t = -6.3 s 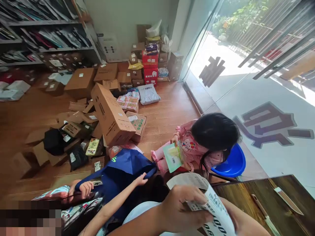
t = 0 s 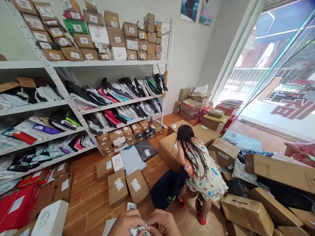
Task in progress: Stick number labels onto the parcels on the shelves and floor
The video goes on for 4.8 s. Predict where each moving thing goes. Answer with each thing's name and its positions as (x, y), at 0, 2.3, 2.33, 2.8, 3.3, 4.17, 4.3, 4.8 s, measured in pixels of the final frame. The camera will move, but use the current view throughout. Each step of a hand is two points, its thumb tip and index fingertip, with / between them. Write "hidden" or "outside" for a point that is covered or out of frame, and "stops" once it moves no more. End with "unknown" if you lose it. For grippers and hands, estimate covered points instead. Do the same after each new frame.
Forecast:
strip of number labels: (138, 231) hidden hidden hidden (152, 70) (153, 70) (153, 69) (152, 67)
right hand: (147, 230)/(144, 230) (155, 56)/(155, 56) (155, 57)/(155, 57) (152, 59)/(151, 59) (154, 65)/(153, 61) (155, 64)/(154, 65) (155, 62)/(155, 63) (154, 59)/(153, 60)

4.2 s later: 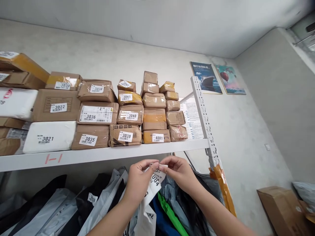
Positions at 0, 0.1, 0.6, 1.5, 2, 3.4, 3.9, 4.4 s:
strip of number labels: (150, 197) (150, 191) (150, 177) (145, 173) (153, 165) (156, 142) (159, 155) (154, 137)
number label 4002: hidden (157, 162) (152, 146) (154, 121) stops
number label 4003: hidden hidden hidden (149, 143) (155, 129) (155, 100) stops
number label 4004: hidden hidden hidden hidden hidden (155, 117) (158, 125) (154, 101)
left hand: (159, 163)/(159, 161) (159, 159)/(158, 155) (155, 147)/(152, 155) (148, 140)/(150, 149) (158, 126)/(156, 131) (157, 120)/(159, 125) (162, 122)/(159, 126) (157, 115)/(156, 120)
right hand: (159, 166)/(160, 166) (161, 160)/(161, 160) (156, 144)/(156, 146) (151, 138)/(148, 136) (157, 125)/(158, 127) (163, 108)/(156, 110) (161, 122)/(161, 122) (156, 96)/(155, 96)

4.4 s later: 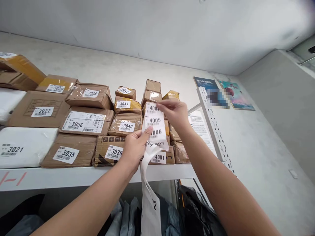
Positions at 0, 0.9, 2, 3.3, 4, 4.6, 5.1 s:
strip of number labels: (152, 157) (136, 170) (144, 171) (114, 177) hidden hidden outside
number label 4004: (154, 109) (154, 95) stops
number label 4005: hidden (142, 134) (156, 108) (156, 87) stops
number label 4006: hidden hidden (150, 128) (122, 138) hidden (202, 230) (195, 229)
left hand: (157, 127)/(155, 133) (142, 141)/(146, 152) (150, 140)/(145, 159) (117, 154)/(122, 169) unknown
right hand: (157, 104)/(156, 104) (141, 126)/(137, 122) (161, 103)/(162, 104) (151, 92)/(149, 94) unknown

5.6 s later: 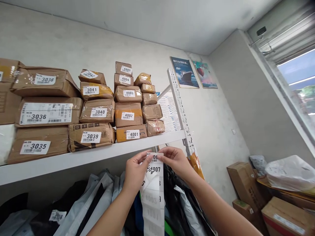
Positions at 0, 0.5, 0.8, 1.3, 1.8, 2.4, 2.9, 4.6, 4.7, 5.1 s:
strip of number labels: (154, 195) (160, 186) (164, 187) (159, 186) (156, 182) (167, 173) (160, 170) (147, 160) (146, 160) (144, 161)
number label 4006: (154, 157) (153, 146) (158, 124) (154, 125) stops
number label 4007: hidden hidden (162, 158) (159, 159) (148, 148) (154, 112) stops
number label 4008: hidden hidden hidden hidden hidden (165, 139) (157, 134) (149, 96) stops
left hand: (154, 154)/(153, 152) (160, 148)/(157, 149) (163, 157)/(155, 169) (158, 158)/(151, 171) (151, 147)/(151, 151) (164, 145)/(160, 152) (157, 138)/(154, 148) (142, 135)/(139, 143) (142, 134)/(139, 142) (140, 135)/(136, 142)
right hand: (156, 157)/(158, 155) (157, 142)/(156, 143) (161, 121)/(160, 123) (155, 126)/(155, 125) (152, 143)/(153, 142) (157, 110)/(157, 111) (153, 112)/(154, 107) (147, 97)/(150, 93) (145, 96)/(151, 88) (151, 93)/(158, 86)

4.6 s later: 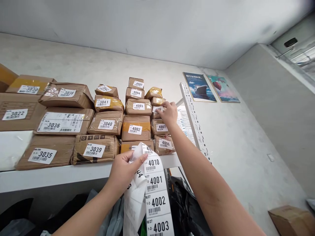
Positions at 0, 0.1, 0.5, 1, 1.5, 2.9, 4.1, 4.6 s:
strip of number labels: (150, 191) (149, 191) (147, 192) (149, 192) (149, 193) (139, 200) (137, 186) (140, 184)
number label 4009: (148, 149) (147, 149) (145, 149) (146, 148) (145, 144) (169, 106) (159, 102) (156, 102)
left hand: (147, 155)/(143, 164) (147, 154)/(143, 163) (144, 155)/(140, 162) (146, 153)/(142, 161) (144, 150)/(141, 157) (148, 160)/(143, 164) (143, 143)/(139, 148) (146, 141)/(147, 146)
right hand: (157, 110)/(161, 106) (155, 109)/(162, 101) (161, 106)/(169, 100) (155, 111)/(166, 102) (162, 111)/(169, 105) (171, 104)/(170, 105) (161, 106)/(163, 98) (145, 142)/(144, 138)

